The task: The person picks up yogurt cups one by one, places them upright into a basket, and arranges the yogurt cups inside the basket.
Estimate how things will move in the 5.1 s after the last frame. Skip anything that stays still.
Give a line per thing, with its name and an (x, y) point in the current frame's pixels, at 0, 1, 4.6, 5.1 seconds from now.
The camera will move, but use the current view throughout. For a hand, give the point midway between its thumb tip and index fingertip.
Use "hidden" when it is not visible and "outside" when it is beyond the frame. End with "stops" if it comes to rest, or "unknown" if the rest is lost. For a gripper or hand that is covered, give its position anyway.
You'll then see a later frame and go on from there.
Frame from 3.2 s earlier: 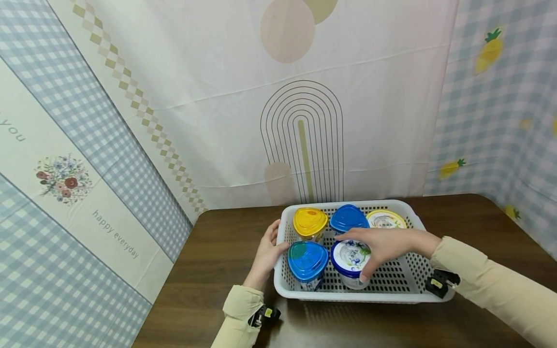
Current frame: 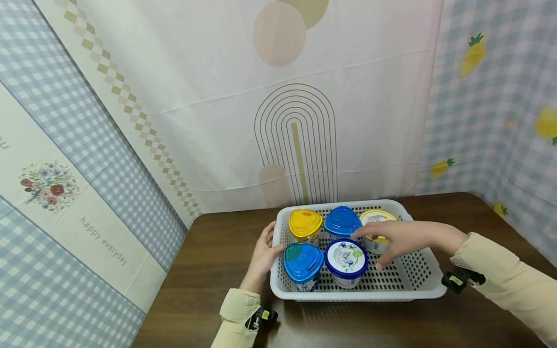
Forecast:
right hand: (363, 250) (414, 223) unknown

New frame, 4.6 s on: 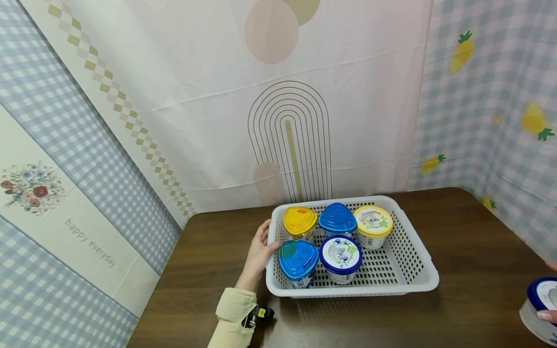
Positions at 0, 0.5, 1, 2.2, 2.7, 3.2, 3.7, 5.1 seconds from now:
round yogurt cup with dark blue rimmed lid: hidden hidden (514, 283) (496, 269) (498, 269) (499, 270) (500, 270) (485, 260)

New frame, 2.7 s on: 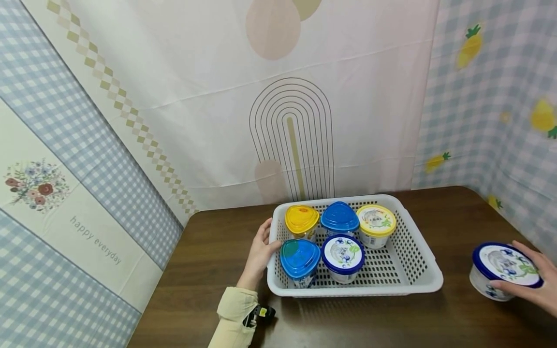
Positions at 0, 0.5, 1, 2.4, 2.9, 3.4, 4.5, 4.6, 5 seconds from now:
round yogurt cup with dark blue rimmed lid: (504, 270) (505, 271) (506, 271) (491, 261) (480, 248) (466, 237) (435, 226) (432, 227) (425, 225)
right hand: (508, 258) (513, 260) (513, 263) (497, 248) (484, 237) (471, 227) (438, 218) (437, 218) (431, 216)

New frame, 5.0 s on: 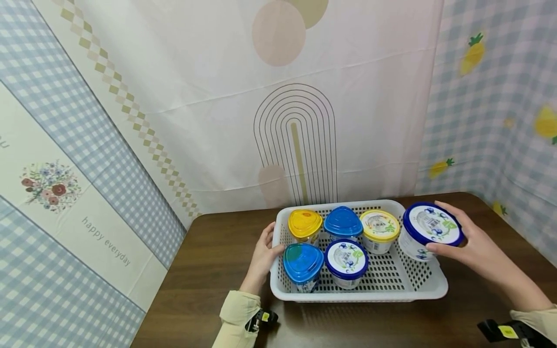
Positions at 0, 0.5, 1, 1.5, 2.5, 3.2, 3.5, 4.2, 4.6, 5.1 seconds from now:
round yogurt cup with dark blue rimmed lid: (429, 230) (425, 228) (422, 227) (418, 226) (406, 230) (407, 233) (407, 234) (405, 239) (401, 242) (398, 246)
right hand: (436, 221) (429, 219) (426, 218) (423, 217) (410, 220) (410, 223) (411, 225) (407, 229) (403, 232) (401, 237)

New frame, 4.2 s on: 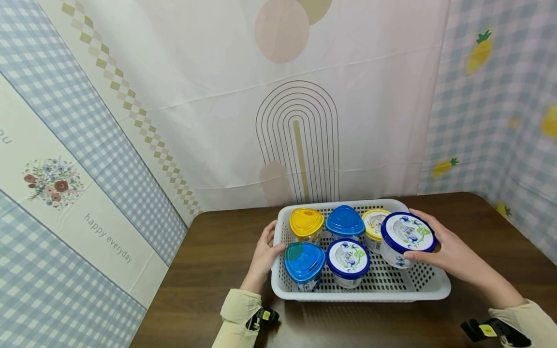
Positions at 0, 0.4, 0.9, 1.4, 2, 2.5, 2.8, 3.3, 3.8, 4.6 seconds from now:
round yogurt cup with dark blue rimmed lid: (406, 239) (402, 242) (400, 246) (398, 249) (396, 251) (393, 255) (392, 256) (390, 257) (391, 258) (391, 262)
right hand: (409, 229) (405, 233) (402, 237) (400, 240) (396, 244) (392, 247) (391, 248) (389, 249) (388, 250) (387, 255)

